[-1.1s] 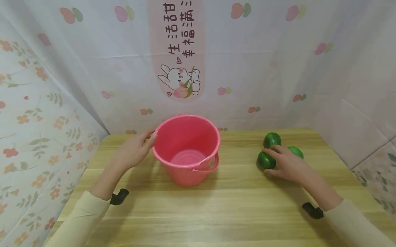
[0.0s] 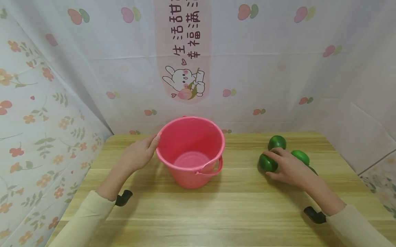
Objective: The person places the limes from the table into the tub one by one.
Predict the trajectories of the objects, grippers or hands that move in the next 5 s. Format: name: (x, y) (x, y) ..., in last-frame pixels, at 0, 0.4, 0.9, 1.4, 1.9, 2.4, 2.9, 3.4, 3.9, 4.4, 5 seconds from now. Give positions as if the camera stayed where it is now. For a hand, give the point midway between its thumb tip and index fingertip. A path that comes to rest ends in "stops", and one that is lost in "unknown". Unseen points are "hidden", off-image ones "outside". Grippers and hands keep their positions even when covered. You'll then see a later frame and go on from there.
green lime: (267, 163) (268, 158) (265, 152) (263, 147) (260, 143) (255, 137) (249, 133) (241, 130) (233, 130) (228, 130) (218, 131)
right hand: (268, 164) (269, 159) (267, 154) (266, 150) (264, 145) (257, 139) (251, 135) (243, 133) (235, 133) (230, 134) (219, 135)

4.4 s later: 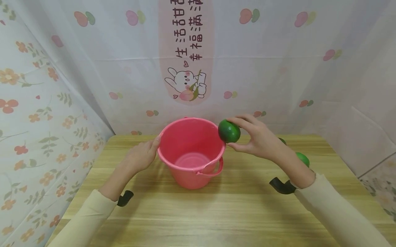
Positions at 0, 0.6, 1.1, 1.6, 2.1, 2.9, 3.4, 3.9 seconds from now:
green lime: (229, 131) (218, 132) (212, 138) (184, 163) stops
right hand: (231, 135) (219, 135) (214, 138) (221, 137) (232, 139) (248, 140) (260, 141) (270, 147)

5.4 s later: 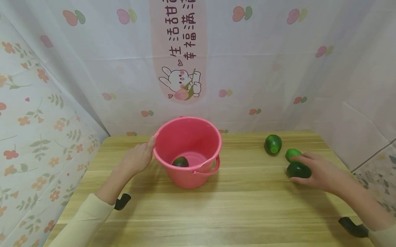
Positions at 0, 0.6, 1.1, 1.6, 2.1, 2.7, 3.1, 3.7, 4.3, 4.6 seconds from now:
dark green lime: (298, 170) (298, 170) (298, 170) (297, 169) (296, 169) (295, 170) (291, 167) (290, 165) (281, 159) (276, 157)
right hand: (294, 172) (298, 178) (298, 176) (298, 171) (298, 171) (296, 170) (293, 168) (289, 164) (284, 160) (278, 158)

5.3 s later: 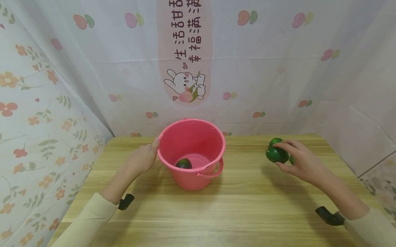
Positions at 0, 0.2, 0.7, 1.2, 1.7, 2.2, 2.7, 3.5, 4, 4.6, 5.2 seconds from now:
dark green lime: (277, 154) (274, 154) (270, 151) (267, 149) (265, 148) (264, 146) (261, 143) (257, 137) (252, 131) (243, 126) (227, 126)
right hand: (279, 156) (276, 155) (272, 153) (269, 151) (268, 149) (266, 148) (262, 144) (259, 139) (253, 133) (244, 129) (228, 130)

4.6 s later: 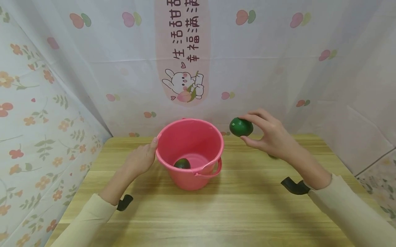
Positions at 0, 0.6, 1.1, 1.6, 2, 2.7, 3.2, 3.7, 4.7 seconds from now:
dark green lime: (241, 127) (224, 127) (211, 131) (196, 156) stops
right hand: (242, 129) (226, 130) (212, 135) (214, 134) (223, 134) (240, 135) (249, 138) (258, 141) (279, 147)

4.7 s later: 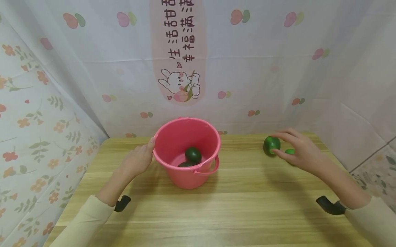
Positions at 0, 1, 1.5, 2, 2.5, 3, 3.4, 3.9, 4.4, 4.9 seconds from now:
green lime with pale tip: (272, 145) (272, 145) (271, 145) (269, 145) (269, 144) (271, 144) (271, 145) (266, 145) (260, 145) (258, 144)
right hand: (275, 145) (275, 144) (270, 145) (270, 145) (270, 145) (271, 145) (271, 146) (267, 147) (261, 147) (258, 146)

